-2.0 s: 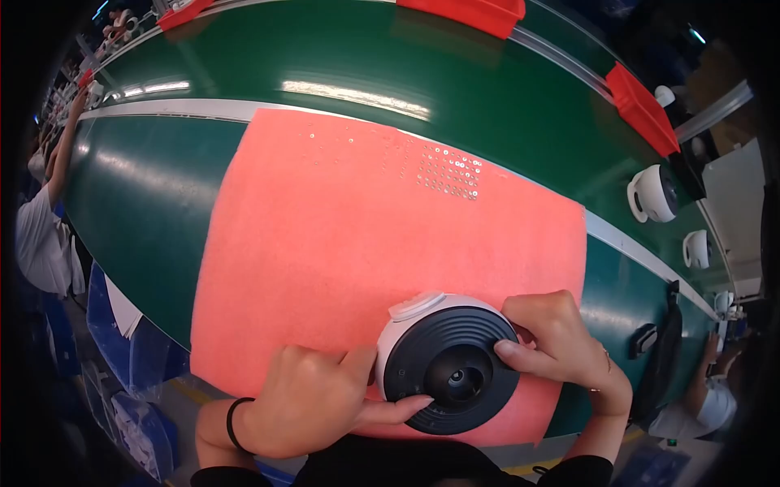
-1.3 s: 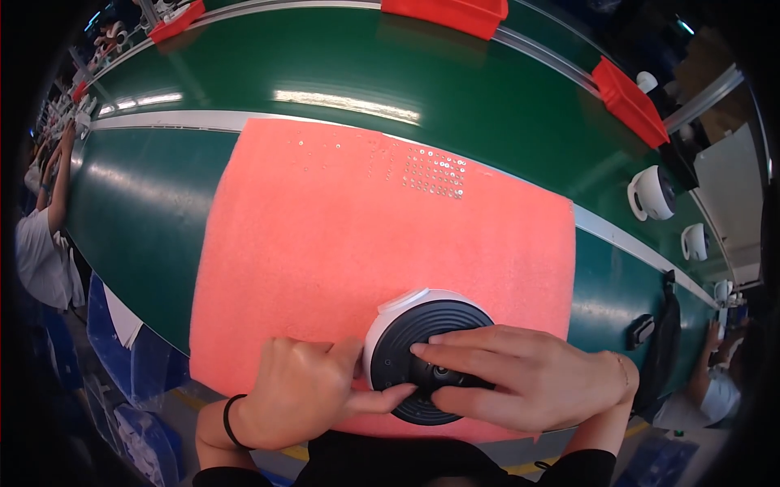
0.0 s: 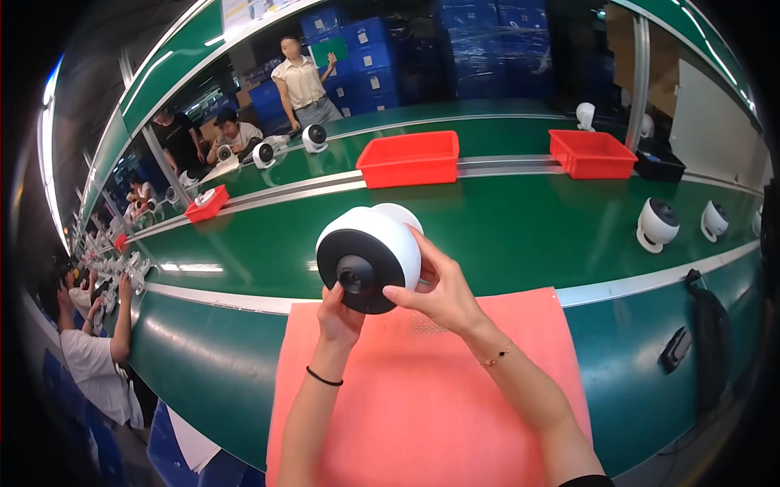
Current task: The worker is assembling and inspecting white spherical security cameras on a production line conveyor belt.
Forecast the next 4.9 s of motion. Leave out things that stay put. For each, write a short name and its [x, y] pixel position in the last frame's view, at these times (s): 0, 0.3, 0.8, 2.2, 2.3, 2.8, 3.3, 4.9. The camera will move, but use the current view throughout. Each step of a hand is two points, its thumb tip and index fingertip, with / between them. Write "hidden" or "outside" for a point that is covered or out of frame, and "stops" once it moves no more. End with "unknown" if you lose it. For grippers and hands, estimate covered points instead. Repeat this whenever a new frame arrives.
white spherical security camera: [369, 258] [414, 224] [431, 235] [499, 263] stops
left hand: [332, 281]/[349, 254] [357, 236]/[391, 219] [398, 238]/[413, 238] [539, 376]/[538, 378] stops
right hand: [388, 292]/[405, 230] [402, 275]/[448, 214] [435, 254]/[452, 235] [320, 436]/[332, 433] [320, 437]/[332, 434] [324, 435]/[338, 434] stops

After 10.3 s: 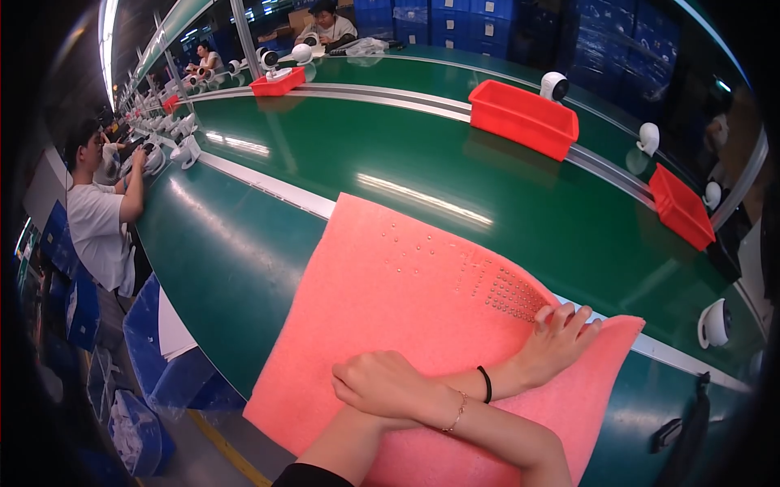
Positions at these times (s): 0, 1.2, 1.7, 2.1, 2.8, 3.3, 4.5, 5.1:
pink foam mat: [429, 347] [430, 349] [430, 349] [447, 382] stops
left hand: [571, 337]/[595, 320] [577, 345]/[597, 324] [574, 352]/[596, 329] [566, 383]/[587, 358] outside outside outside outside
right hand: [340, 383]/[358, 382] [343, 380]/[358, 381] [343, 380]/[358, 381] [370, 363]/[390, 362] [586, 298]/[580, 294] [538, 310]/[548, 322] [508, 321]/[512, 328] [506, 320]/[510, 325]

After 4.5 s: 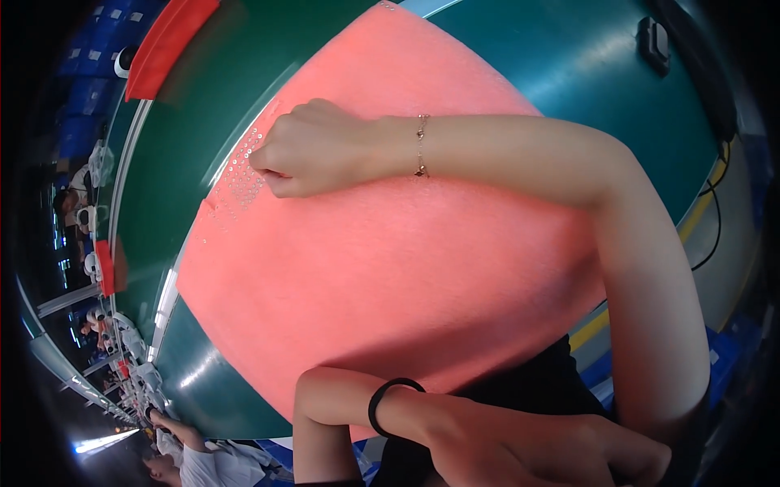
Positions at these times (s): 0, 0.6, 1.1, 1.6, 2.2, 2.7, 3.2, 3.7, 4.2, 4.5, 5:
right hand: [282, 172]/[297, 167] [280, 173]/[291, 169] [286, 167]/[295, 162] [281, 176]/[286, 172] [283, 175]/[286, 171] [278, 178]/[284, 174] [380, 146]/[382, 145] [284, 175]/[285, 172] [286, 185]/[293, 177] stops

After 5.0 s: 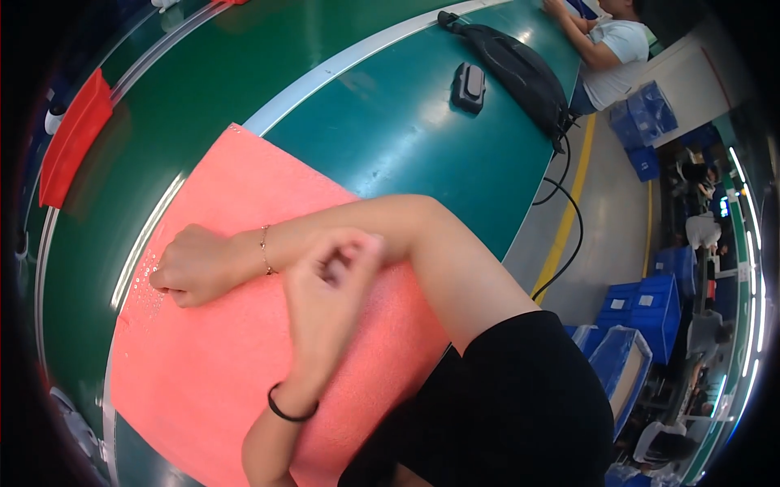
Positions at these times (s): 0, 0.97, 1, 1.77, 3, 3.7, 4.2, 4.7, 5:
white spherical security camera: hidden [78, 418] [78, 418] [78, 418] [78, 418] [71, 392] [48, 348] [50, 316] [44, 321]
left hand: [390, 259]/[384, 257] outside outside [422, 483]/[424, 479] [219, 330]/[215, 325] [80, 401]/[87, 396] unknown
right hand: [182, 293]/[184, 288] [526, 379]/[528, 363] [530, 376]/[531, 359] [519, 368]/[515, 359] [202, 365]/[206, 355] [218, 376]/[222, 364] [153, 357]/[125, 365] [158, 245]/[116, 291] [169, 260]/[134, 291]

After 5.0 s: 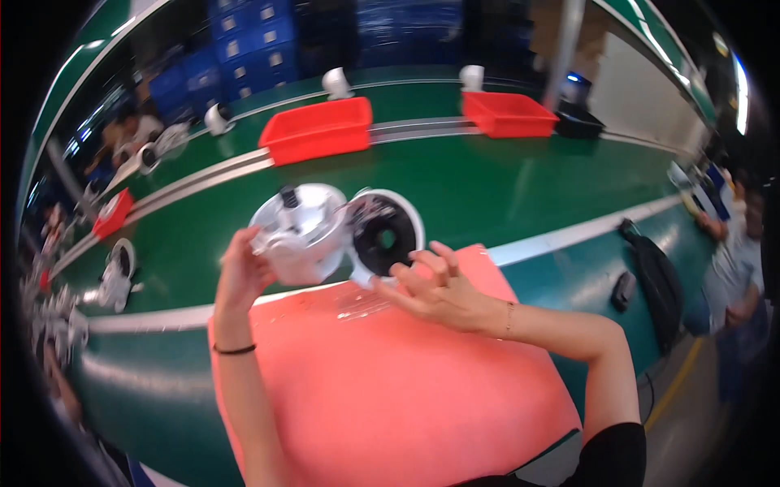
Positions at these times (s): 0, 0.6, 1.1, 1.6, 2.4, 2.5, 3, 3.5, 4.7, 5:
white spherical security camera: [327, 235] [398, 394] [452, 401] [389, 433] [386, 431] [386, 429] [376, 430] [378, 432] [264, 306] [260, 262]
left hand: [252, 229]/[274, 230] [294, 274]/[316, 264] [359, 444]/[339, 386] outside/[366, 454] [389, 461]/[345, 465] [388, 459]/[343, 466] [385, 455]/[341, 465] [385, 455]/[341, 465] [224, 334]/[252, 285] [195, 293]/[229, 248]
right hand: [410, 290]/[376, 287] [437, 473]/[392, 435] [478, 443]/[432, 417] [469, 435]/[427, 400] [420, 405]/[427, 388] [413, 398]/[424, 381] [421, 449]/[391, 418] [425, 448]/[416, 438] [317, 356]/[312, 233] [293, 320]/[295, 215]

